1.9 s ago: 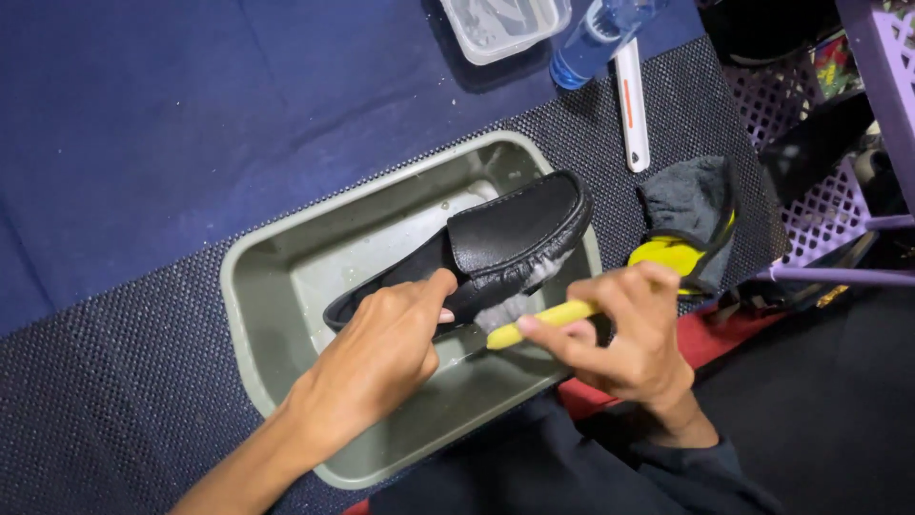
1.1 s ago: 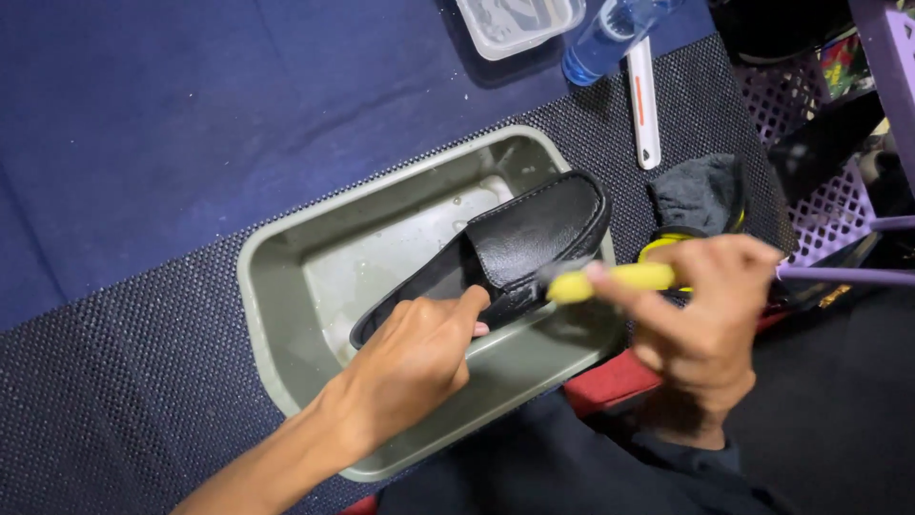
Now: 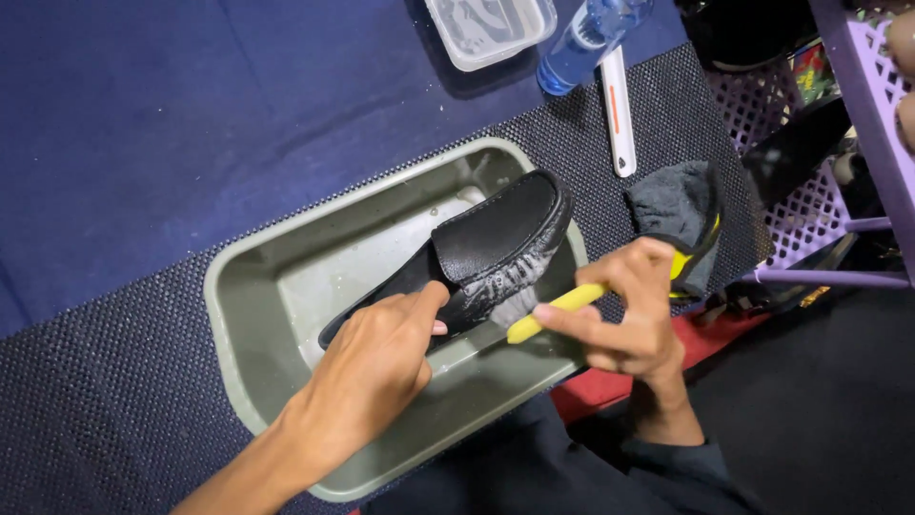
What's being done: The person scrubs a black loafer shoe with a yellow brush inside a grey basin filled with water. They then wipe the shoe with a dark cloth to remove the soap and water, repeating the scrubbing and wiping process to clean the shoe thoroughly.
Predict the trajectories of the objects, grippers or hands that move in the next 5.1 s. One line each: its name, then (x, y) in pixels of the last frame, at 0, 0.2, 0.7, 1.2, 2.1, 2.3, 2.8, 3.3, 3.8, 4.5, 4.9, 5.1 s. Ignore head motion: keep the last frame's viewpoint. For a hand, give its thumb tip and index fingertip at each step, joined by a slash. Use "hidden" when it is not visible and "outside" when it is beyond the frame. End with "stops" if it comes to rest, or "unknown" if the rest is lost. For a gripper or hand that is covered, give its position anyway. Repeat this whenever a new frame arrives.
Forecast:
yellow scrub brush: (569, 302) (589, 277) (599, 246) (599, 229) (607, 252) (616, 235) (603, 241) (592, 254) (590, 266) (557, 296) (544, 319) (544, 321)
left hand: (389, 353)/(431, 327) (385, 347)/(435, 318) (378, 355)/(427, 322) (379, 354)/(425, 323) (386, 352)/(431, 323) (391, 350)/(434, 324) (398, 349)/(434, 331) (406, 348)/(433, 337) stops
right hand: (573, 296)/(592, 282) (615, 293)/(585, 270) (627, 246)/(597, 238) (611, 225)/(591, 228) (635, 297)/(580, 225) (645, 306)/(583, 212) (614, 255)/(573, 216) (616, 287)/(566, 230) (615, 284)/(556, 252) (533, 354)/(505, 291) (571, 321)/(503, 305) (565, 308)/(494, 326)

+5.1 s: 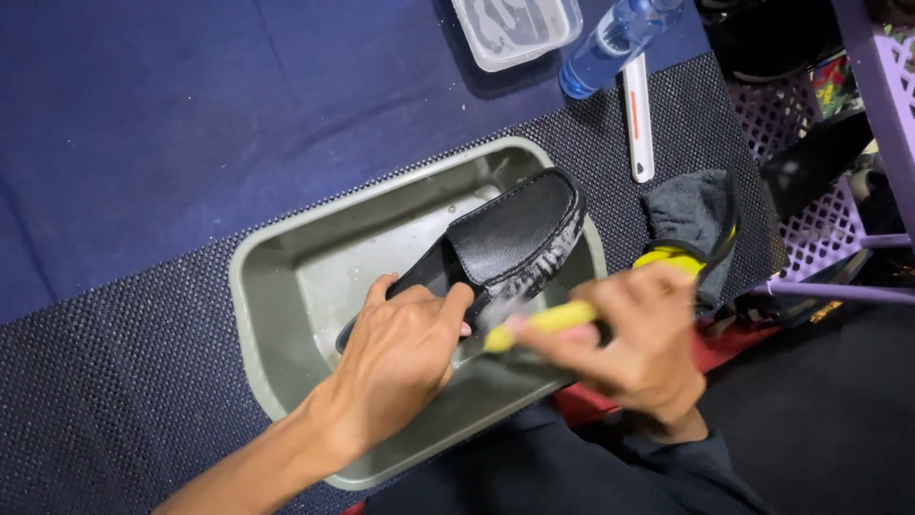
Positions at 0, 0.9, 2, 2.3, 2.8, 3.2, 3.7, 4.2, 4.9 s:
black loafer shoe: (467, 257) (466, 253) (458, 254) (459, 254) (457, 255) (458, 254) (460, 251) (458, 253) (514, 238)
yellow scrub brush: (560, 318) (574, 303) (627, 208) (620, 211) (627, 189) (614, 227) (608, 250) (613, 236) (679, 233)
left hand: (424, 341)/(448, 329) (404, 341)/(439, 313) (396, 343)/(439, 310) (396, 343)/(439, 312) (400, 344)/(441, 312) (400, 341)/(440, 313) (398, 340)/(444, 305) (403, 345)/(446, 312) (402, 313)/(472, 281)
right hand: (582, 306)/(511, 321) (563, 303)/(567, 293) (644, 222)/(604, 200) (640, 206)/(587, 202) (637, 229)/(584, 195) (643, 227)/(595, 217) (625, 267)/(574, 245) (627, 289)/(566, 232) (682, 247)/(679, 203)

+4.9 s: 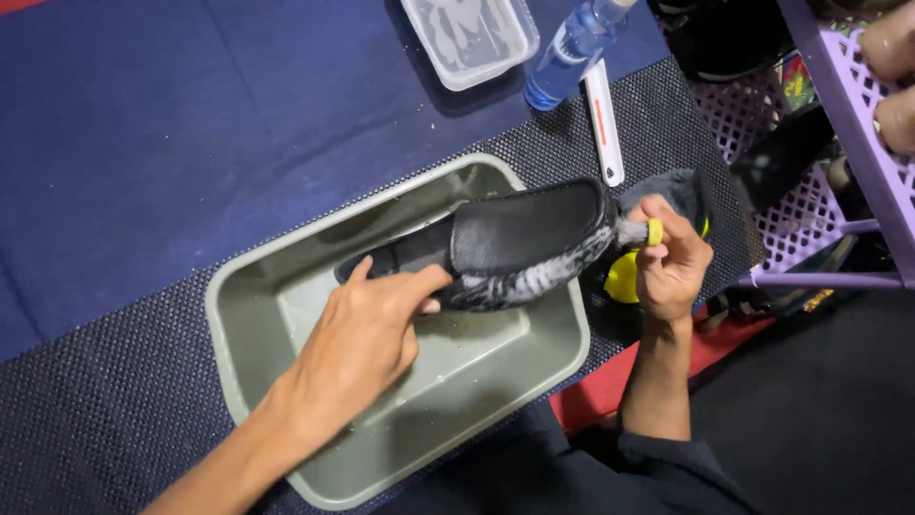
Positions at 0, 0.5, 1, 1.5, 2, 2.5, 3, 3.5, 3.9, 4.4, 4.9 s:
black loafer shoe: (483, 248) (478, 255) (491, 239) (466, 257) (475, 255) (477, 255) (492, 267) (483, 279) stops
yellow scrub brush: (648, 232) (643, 255) (648, 254) (653, 254) (635, 237) (634, 251) (651, 257) (639, 264) (635, 287) (647, 270) (642, 307)
left hand: (378, 327)/(445, 292) (473, 326)/(449, 313) (514, 285)/(539, 226) (533, 294)/(548, 223) (546, 238)/(561, 222) (558, 246)/(568, 231) (574, 273)/(578, 270) (571, 296)/(573, 294) (567, 299)/(573, 297) stops
right hand: (651, 245)/(646, 202) (649, 256)/(635, 237) (645, 258)/(648, 246) (646, 264)/(648, 248) (631, 247)/(632, 259) (635, 252)/(630, 238) (653, 282)/(650, 274) (647, 290)/(637, 275) (645, 298)/(625, 283) (656, 293)/(633, 280) (649, 309)/(640, 309)

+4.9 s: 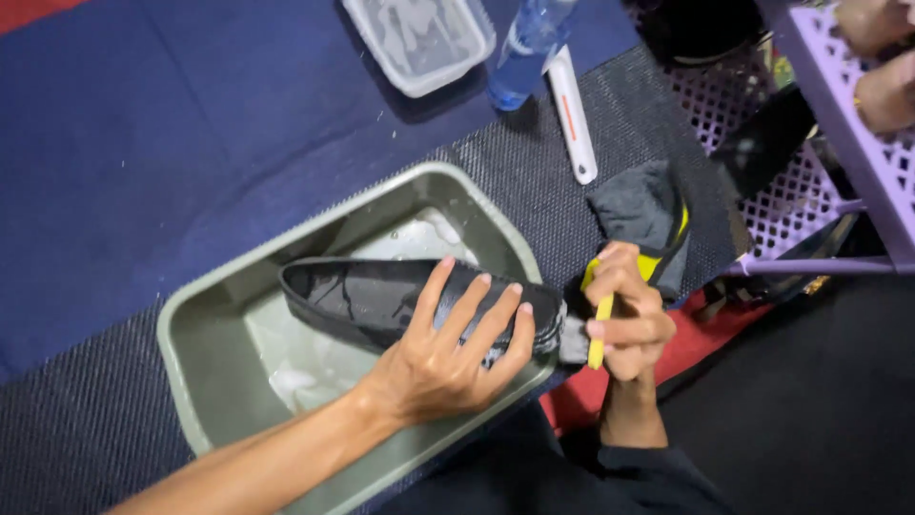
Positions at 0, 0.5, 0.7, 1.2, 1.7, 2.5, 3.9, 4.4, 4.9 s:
black loafer shoe: (420, 305) (421, 304) (420, 303) (418, 309) (373, 380) (333, 356) (341, 296) stops
yellow scrub brush: (600, 316) (601, 301) (602, 317) (605, 313) (612, 265) (529, 183) (427, 377) (424, 377) (419, 382)
grey plastic basin: (357, 343) (357, 343) (357, 343) (357, 343) (357, 343) (343, 271) (318, 250) stops
left hand: (511, 326)/(521, 319) (512, 326)/(523, 319) (511, 329)/(522, 319) (505, 336)/(518, 323) (386, 487)/(405, 425) (381, 436)/(325, 419) (341, 394)/(364, 333) stops
right hand: (606, 319)/(600, 317) (612, 328)/(591, 318) (609, 341)/(587, 328) (607, 349)/(578, 342) (618, 286)/(604, 254) (479, 195)/(508, 160) (402, 394)/(389, 415) (402, 401)/(388, 418) (391, 409)/(371, 432)

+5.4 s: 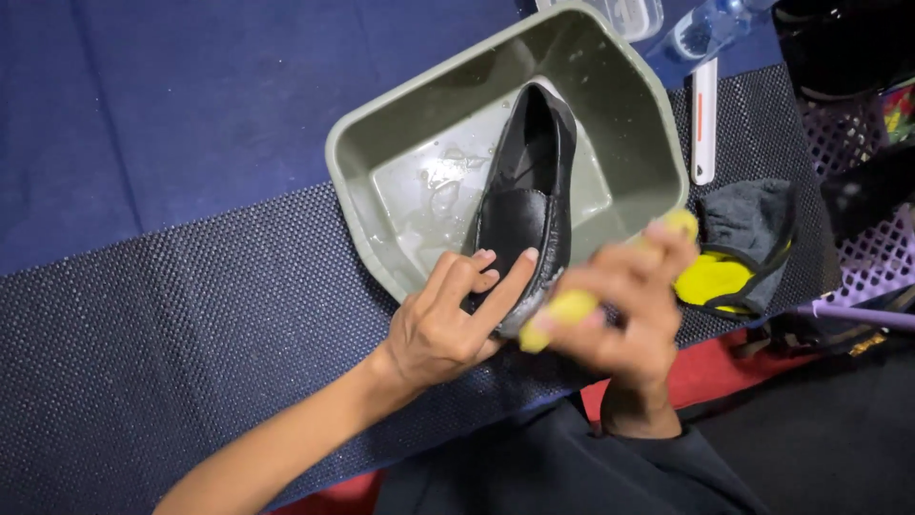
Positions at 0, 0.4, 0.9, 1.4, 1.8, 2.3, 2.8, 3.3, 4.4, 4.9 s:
yellow scrub brush: (593, 290) (585, 308) (600, 280) (609, 253) (606, 252) (608, 248) (600, 276) (602, 263) (601, 201) (600, 173)
left hand: (487, 277)/(529, 257) (486, 311)/(526, 257) (503, 292)/(533, 253) (506, 291)/(532, 258) (507, 284)/(531, 253) (510, 283)/(531, 254) (503, 282)/(529, 255) (507, 287)/(533, 258) (495, 300)/(527, 266) (481, 300)/(522, 263)
right hand: (560, 312)/(541, 327) (539, 331)/(557, 309) (574, 311)/(558, 323) (584, 290)/(575, 297) (587, 298)/(578, 296) (588, 268)/(572, 272) (572, 283)/(569, 293) (580, 289)/(549, 293) (597, 251)/(557, 226) (582, 205)/(559, 210)

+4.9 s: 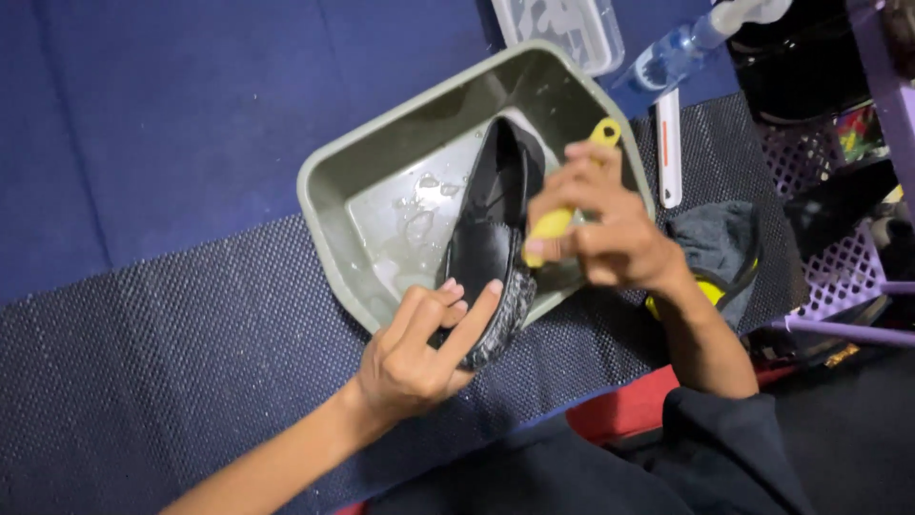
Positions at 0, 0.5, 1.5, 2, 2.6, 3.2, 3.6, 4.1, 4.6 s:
yellow scrub brush: (565, 203) (573, 176) (572, 232) (569, 234) (565, 239) (565, 202) (563, 183) (553, 214) (550, 241)
left hand: (453, 330)/(492, 292) (466, 319)/(497, 294) (472, 323)/(494, 291) (497, 316)/(486, 268) (492, 314)/(479, 271) (514, 331)/(471, 276) (517, 332)/(474, 275) (506, 333)/(469, 277) (487, 323)/(464, 275)
right hand: (548, 234)/(527, 239) (594, 257)/(550, 239) (608, 294)/(549, 279) (561, 270)/(552, 292) (568, 256)/(549, 273) (553, 216)/(533, 220) (539, 201)/(523, 199) (540, 204)/(525, 194) (519, 231)/(514, 221)

